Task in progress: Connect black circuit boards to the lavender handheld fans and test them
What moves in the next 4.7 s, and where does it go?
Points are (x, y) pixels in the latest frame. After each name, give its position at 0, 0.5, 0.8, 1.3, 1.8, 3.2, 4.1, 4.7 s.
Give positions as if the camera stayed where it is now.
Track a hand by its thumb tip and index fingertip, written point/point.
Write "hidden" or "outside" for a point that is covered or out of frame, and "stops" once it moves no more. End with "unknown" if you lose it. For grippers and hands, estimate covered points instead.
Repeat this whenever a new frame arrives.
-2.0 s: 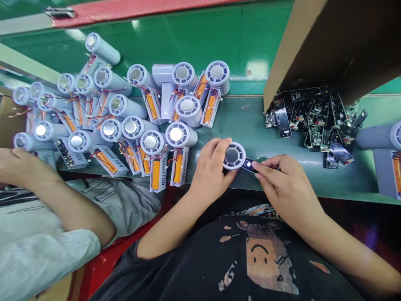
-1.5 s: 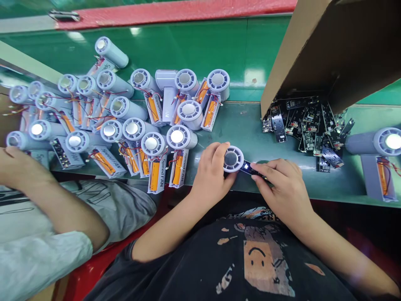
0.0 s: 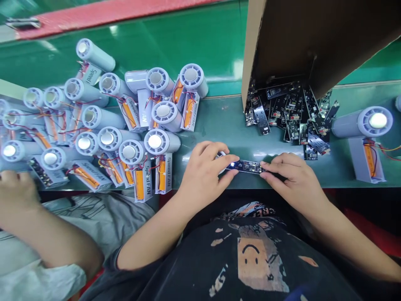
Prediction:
lavender handheld fan: (227, 165) (226, 165) (224, 166) (229, 165) outside (397, 126) stops
black circuit board: (244, 166) (247, 169) (245, 169) (245, 168) outside outside stops
lavender handheld fan: (367, 136) (367, 136) (367, 136) (367, 136) (367, 136) (249, 157) (235, 152) (238, 157)
black circuit board: hidden hidden hidden hidden hidden (279, 118) (225, 164) (225, 167)
left hand: (235, 167)/(237, 160) (232, 168)/(235, 159) (225, 168)/(230, 161) (227, 168)/(233, 166) (219, 171)/(220, 145) (254, 174)/(262, 160) (229, 172)/(232, 169) (235, 172)/(228, 169)
right hand: (263, 171)/(257, 168) (249, 170)/(244, 163) (249, 170)/(244, 162) (241, 173)/(240, 159) outside (277, 131)/(281, 142) (251, 164)/(247, 169) (236, 170)/(232, 170)

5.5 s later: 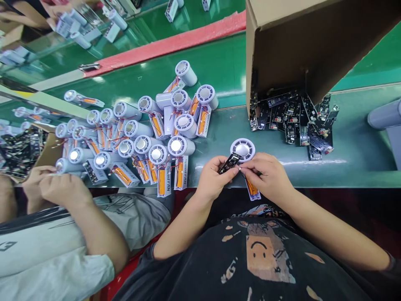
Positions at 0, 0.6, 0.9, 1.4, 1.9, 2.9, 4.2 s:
black circuit board: (229, 164) (220, 175) (218, 176) (218, 177) (217, 174) (215, 174) (228, 172)
left hand: (242, 169)/(232, 167) (221, 174)/(221, 169) (213, 169)/(227, 165) (216, 178)/(219, 165) (214, 175)/(217, 162) (230, 175)/(226, 166) (231, 174)/(237, 166)

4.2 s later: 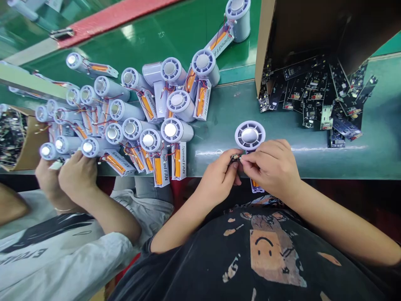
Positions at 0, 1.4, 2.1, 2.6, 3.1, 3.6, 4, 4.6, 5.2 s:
lavender handheld fan: (251, 149) (252, 149) (253, 150) (254, 152) stops
black circuit board: (233, 161) (234, 167) (232, 164) (235, 165) (237, 166) (240, 167) (240, 168) (240, 166) (239, 164)
left hand: (236, 164)/(243, 154) (238, 169)/(246, 155) (235, 167)/(243, 156) (243, 182)/(264, 165) (245, 181)/(266, 167) (246, 173)/(249, 158) (246, 172)/(245, 166) (246, 171)/(247, 171) (243, 164)/(241, 159)
right hand: (245, 156)/(245, 165) (273, 159)/(268, 161) (275, 156)/(270, 157) (262, 180)/(264, 163) (283, 166)/(286, 176) (267, 177)/(255, 182) (257, 173)/(248, 166) (250, 171)/(248, 174) (252, 163)/(253, 167)

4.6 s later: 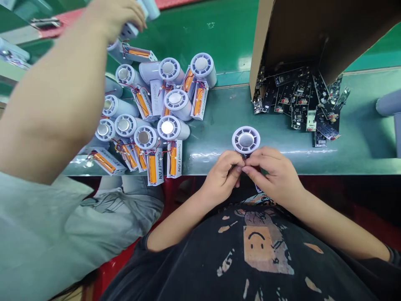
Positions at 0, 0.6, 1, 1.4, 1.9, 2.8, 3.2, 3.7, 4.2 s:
left hand: (242, 167)/(243, 167) (240, 160)/(237, 156) (244, 164)/(239, 157) (242, 164)/(241, 159) (239, 160)/(238, 155) (241, 162)/(240, 156) (242, 162)/(242, 156) (239, 161)/(237, 152) (235, 165)/(241, 154)
right hand: (245, 166)/(244, 170) (247, 159)/(248, 164) (247, 159)/(252, 168) (244, 159)/(249, 168) (246, 158)/(245, 163) (247, 158)/(246, 164) (248, 157)/(248, 165) (267, 156)/(264, 144) (256, 167)/(252, 167)

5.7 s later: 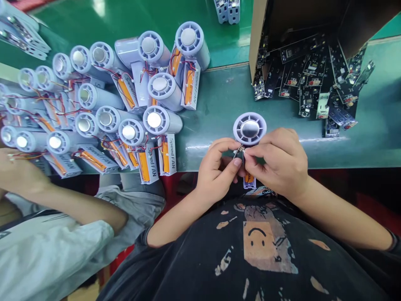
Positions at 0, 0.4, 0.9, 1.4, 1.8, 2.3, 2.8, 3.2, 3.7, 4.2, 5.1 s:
black circuit board: (237, 155) (238, 156) (236, 159) (265, 167) (260, 174) (259, 176) (263, 169) (265, 167) stops
left hand: (240, 159)/(242, 149) (242, 162)/(244, 151) (241, 166)/(244, 149) (236, 176)/(245, 153) (252, 165)/(258, 161) (240, 159)/(247, 154) (239, 150)/(239, 152) (235, 154)/(239, 151) (237, 151)/(240, 147) (237, 140)/(263, 130) (243, 141)/(263, 134)
right hand: (248, 149)/(250, 160) (246, 151)/(248, 157) (249, 157)/(259, 139) (263, 178)/(259, 178) (256, 181)/(259, 189) (252, 175)/(257, 188) (252, 163)/(254, 173) (254, 160)/(254, 169) (254, 161)/(255, 168) (256, 158)/(255, 166) (256, 159)/(259, 171)

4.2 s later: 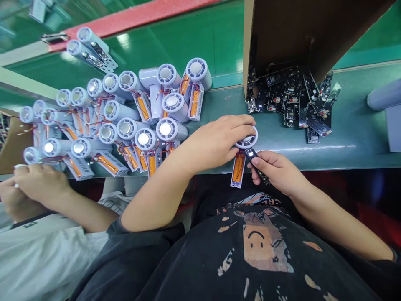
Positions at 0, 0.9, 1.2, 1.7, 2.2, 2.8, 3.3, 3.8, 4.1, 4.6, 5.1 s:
lavender handheld fan: (243, 150) (244, 148) (244, 149) (241, 148) (241, 149) (242, 149) (243, 149) (243, 153) (240, 150) (240, 151) (248, 158)
left hand: (233, 145)/(254, 136) (238, 145)/(254, 139) (237, 145)/(257, 134) (235, 162)/(240, 154) (229, 161)/(239, 152) (240, 153)/(250, 130) (238, 149)/(243, 130) (241, 163)/(254, 134) (248, 164)/(247, 131) (242, 162)/(249, 139) (249, 158)/(249, 158)
right hand: (248, 159)/(249, 167) (248, 159)/(252, 171) (248, 158)/(251, 169) (247, 159)/(250, 169) (258, 165)/(252, 154) (259, 165)/(254, 153) (258, 164)/(254, 152) (258, 170)/(254, 157) (258, 172)/(254, 159) (261, 171)/(255, 159) (264, 173)/(256, 163)

